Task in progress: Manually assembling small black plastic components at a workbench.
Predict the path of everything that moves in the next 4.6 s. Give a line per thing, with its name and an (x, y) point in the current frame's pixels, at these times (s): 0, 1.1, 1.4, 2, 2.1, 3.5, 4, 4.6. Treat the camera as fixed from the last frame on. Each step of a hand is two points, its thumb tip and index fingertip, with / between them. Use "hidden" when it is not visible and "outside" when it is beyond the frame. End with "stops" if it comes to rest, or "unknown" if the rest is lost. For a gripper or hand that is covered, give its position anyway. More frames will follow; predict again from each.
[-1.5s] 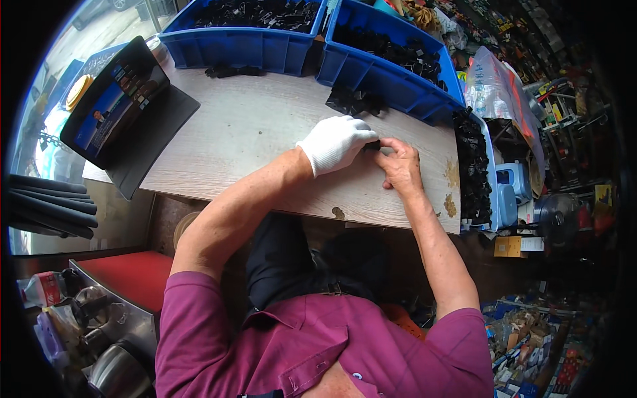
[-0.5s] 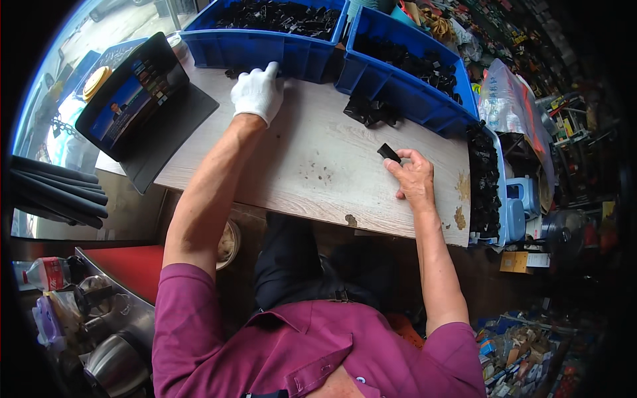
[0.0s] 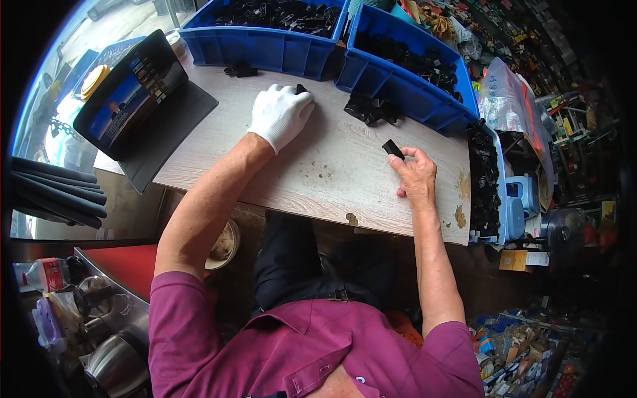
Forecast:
small black plastic insert: (301, 90) (309, 99) (318, 103) (333, 111) (332, 111) (361, 115) (359, 118) (363, 123)
left hand: (309, 104)/(304, 102) (301, 94)/(297, 86) (310, 105)/(307, 104) (324, 113)/(326, 105) (323, 114)/(325, 105) (357, 117)/(361, 110) (359, 122)/(363, 111) (357, 122)/(364, 116)
right hand: (391, 158)/(397, 155) (392, 157)/(398, 155) (404, 154)/(406, 155) (439, 128)/(439, 133) (419, 126)/(420, 131) (364, 129)/(364, 132) (366, 131)/(369, 137) (361, 133)/(361, 144)

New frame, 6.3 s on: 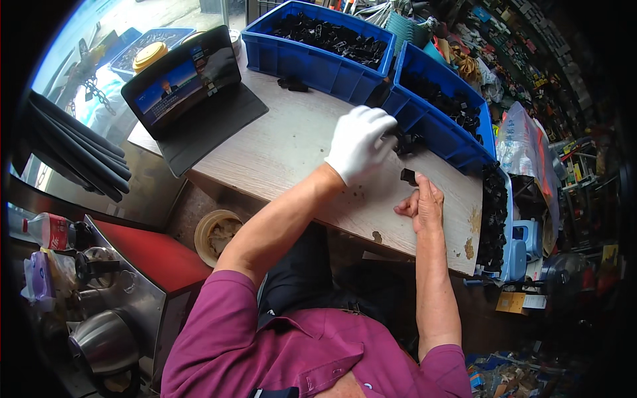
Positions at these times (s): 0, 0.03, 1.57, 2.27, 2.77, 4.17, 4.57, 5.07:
small black plastic insert: (299, 87) (299, 87) (336, 121) (321, 107) (334, 116) (351, 139) stops
black plastic housing: hidden hidden hidden hidden hidden (401, 148) (400, 159) (391, 158)
small black plastic insert: (285, 83) (285, 83) (324, 110) hidden hidden hidden hidden hidden
left hand: (388, 147)/(392, 130) (374, 127)/(376, 111) (327, 116)/(323, 117) (311, 102)/(313, 98) (324, 116)/(330, 110) (342, 137)/(351, 127) stops
right hand: (416, 169)/(405, 176) (418, 170)/(407, 177) (420, 174)/(416, 191) (421, 175)/(414, 186) (421, 174)/(416, 182) (401, 142)/(402, 151) (398, 155)/(401, 161) (392, 165)/(398, 163)

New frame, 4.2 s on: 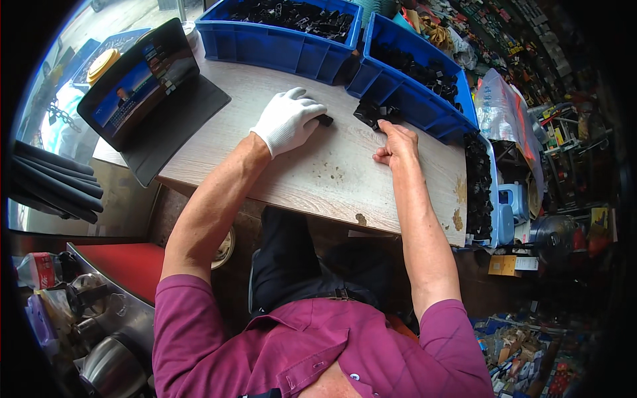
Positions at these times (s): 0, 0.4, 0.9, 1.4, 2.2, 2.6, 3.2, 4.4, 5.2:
small black plastic insert: (324, 119) (325, 119) (323, 118) hidden hidden (319, 125) (322, 125) (327, 114) (352, 146)
black plastic housing: (378, 124) (378, 136) (369, 136) (362, 138) (363, 141) (364, 140) (366, 141) (364, 141) (360, 147)
left hand: (315, 118)/(323, 107) (316, 121)/(323, 111) (317, 119)/(323, 107) (321, 124)/(329, 118) (311, 120)/(324, 110) (302, 119)/(322, 109) (310, 116)/(323, 113) (318, 124)/(323, 124) (337, 147)/(353, 136)
right hand: (378, 118)/(380, 126) (376, 132)/(379, 137) (370, 142)/(376, 139) (361, 148)/(367, 144) (361, 150)/(367, 146) (362, 149)/(369, 146) (362, 149)/(369, 144) (362, 151)/(368, 146) (358, 157)/(358, 145)

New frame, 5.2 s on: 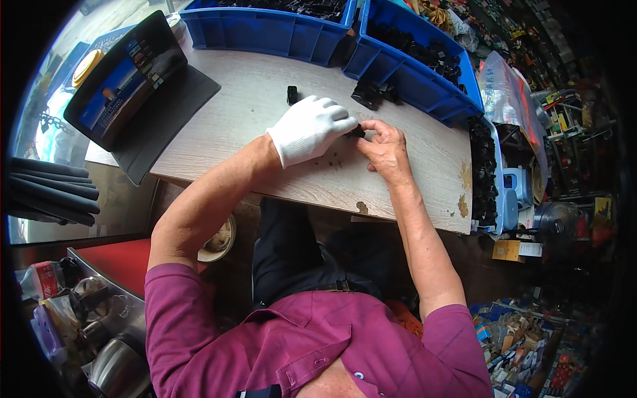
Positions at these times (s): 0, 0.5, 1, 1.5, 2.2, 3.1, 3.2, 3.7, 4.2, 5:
black plastic housing: (359, 131) (359, 134) (360, 134) (361, 135) (353, 129) (395, 121) (428, 118) hidden hidden hidden
small black plastic insert: (292, 95) (292, 95) (292, 95) (292, 95) hidden (304, 99) (310, 99) (316, 97) stops
black plastic housing: hidden hidden hidden hidden hidden hidden hidden (406, 102) (396, 99) (368, 130)
left hand: (335, 131)/(352, 120) (340, 131)/(356, 123) (343, 130)/(358, 124) (343, 134)/(361, 126) (309, 89)/(306, 80) (291, 96)/(306, 90) (296, 98)/(308, 92) (306, 99)/(315, 90) (308, 97)/(315, 93) (311, 97)/(318, 93)
right hand: (357, 141)/(357, 129) (357, 142)/(357, 130) (358, 143)/(357, 131) (356, 143)/(356, 130) (354, 138)/(360, 132) (400, 123)/(404, 127) (435, 119)/(436, 123) (392, 103)/(405, 95) (391, 102)/(398, 102) (375, 134)/(381, 130)

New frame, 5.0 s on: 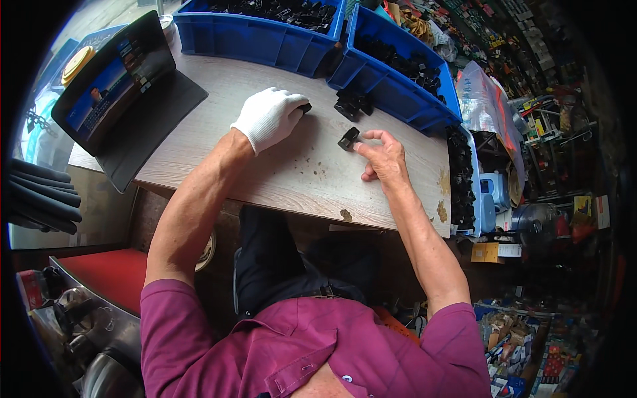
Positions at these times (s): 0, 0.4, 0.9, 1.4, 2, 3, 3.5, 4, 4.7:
small black plastic insert: (305, 107) (305, 109) (327, 129) (330, 140) hidden hidden hidden hidden hidden
black plastic housing: (349, 139) (345, 138) (334, 138) (337, 141) (337, 144) (398, 157) hidden hidden hidden
left hand: (296, 107)/(302, 103) (295, 107)/(304, 104) (317, 128)/(327, 121) (322, 137)/(337, 131) (319, 148)/(334, 135) (312, 139)/(314, 129) (307, 131)/(308, 126) (302, 126)/(305, 120) (303, 117)/(304, 114)
right hand: (356, 143)/(362, 140) (348, 147)/(349, 127) (334, 149)/(334, 138) (337, 150)/(333, 137) (334, 152)/(329, 138) (398, 165)/(400, 163) (450, 160)/(448, 161) (434, 179)/(432, 179) (434, 183)/(433, 182)

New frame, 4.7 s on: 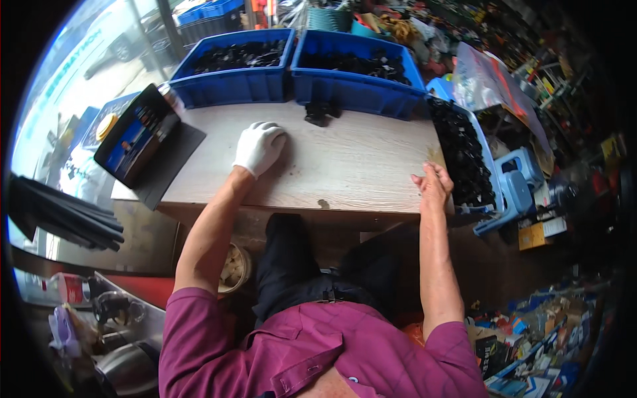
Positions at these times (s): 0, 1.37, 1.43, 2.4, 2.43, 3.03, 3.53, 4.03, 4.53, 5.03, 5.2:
left hand: (282, 136)/(283, 133) (303, 215)/(295, 205) (301, 222)/(294, 211) (257, 275)/(256, 267) (256, 274)/(254, 265) (210, 190)/(204, 173) (250, 73)/(244, 56) (281, 76)/(277, 61) (272, 81)/(274, 66) (266, 78)/(272, 66) (264, 78)/(270, 67)
right hand: (426, 164)/(426, 163) (431, 157)/(431, 157) (431, 157)/(430, 157) (429, 155)/(430, 157) (428, 154)/(428, 157) (325, 127)/(327, 130) (278, 130)/(284, 131) (292, 123)/(292, 127) stops

